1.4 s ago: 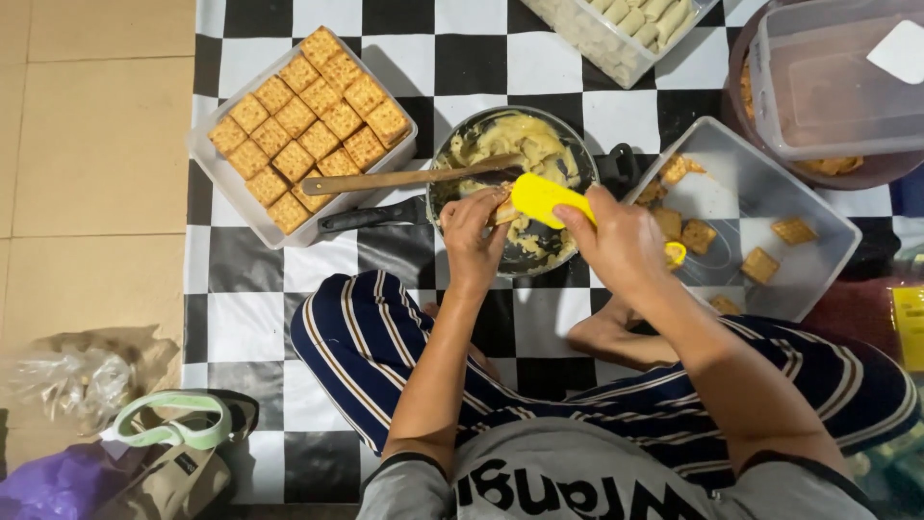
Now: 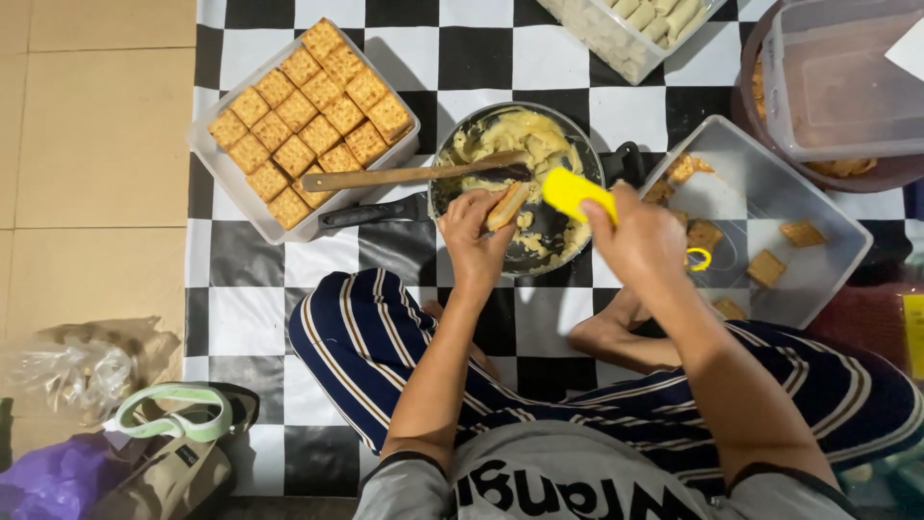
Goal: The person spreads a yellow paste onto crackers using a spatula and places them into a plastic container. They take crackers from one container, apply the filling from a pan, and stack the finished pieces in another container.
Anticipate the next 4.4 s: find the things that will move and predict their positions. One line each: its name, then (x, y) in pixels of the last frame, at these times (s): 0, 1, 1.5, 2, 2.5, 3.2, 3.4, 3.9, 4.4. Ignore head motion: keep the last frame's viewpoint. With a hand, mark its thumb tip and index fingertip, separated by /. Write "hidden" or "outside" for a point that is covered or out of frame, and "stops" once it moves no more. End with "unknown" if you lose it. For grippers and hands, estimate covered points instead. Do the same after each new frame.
yellow spatula: (586, 199) (614, 235) (547, 217) (563, 206) (595, 221) (609, 191) (593, 192) (566, 203) (528, 225)
filled cracker sandwich: (507, 205) (509, 213) (498, 216) (510, 216) (497, 204) (479, 207) (465, 203) (491, 210) (492, 204)
left hand: (513, 211)/(502, 193) (533, 222)/(500, 193) (514, 219)/(502, 200) (526, 219)/(512, 200) (510, 215)/(485, 194) (470, 205)/(474, 192) (450, 193)/(467, 197) (506, 213)/(490, 200) (501, 218)/(492, 205)
right hand: (578, 207)/(610, 200) (618, 239)/(630, 252) (544, 224)/(577, 219) (565, 213)/(592, 217) (603, 222)/(598, 239) (613, 200)/(627, 210) (598, 202)/(611, 212) (567, 211)/(587, 222) (530, 237)/(556, 227)

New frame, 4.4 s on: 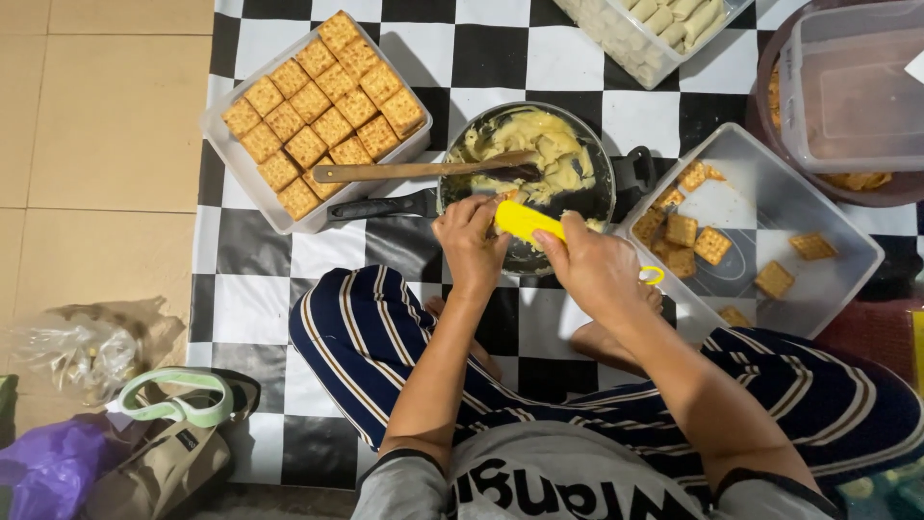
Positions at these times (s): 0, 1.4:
filled cracker sandwich: (502, 204) (508, 223)
right hand: (538, 238)/(565, 229) (557, 227)/(578, 222)

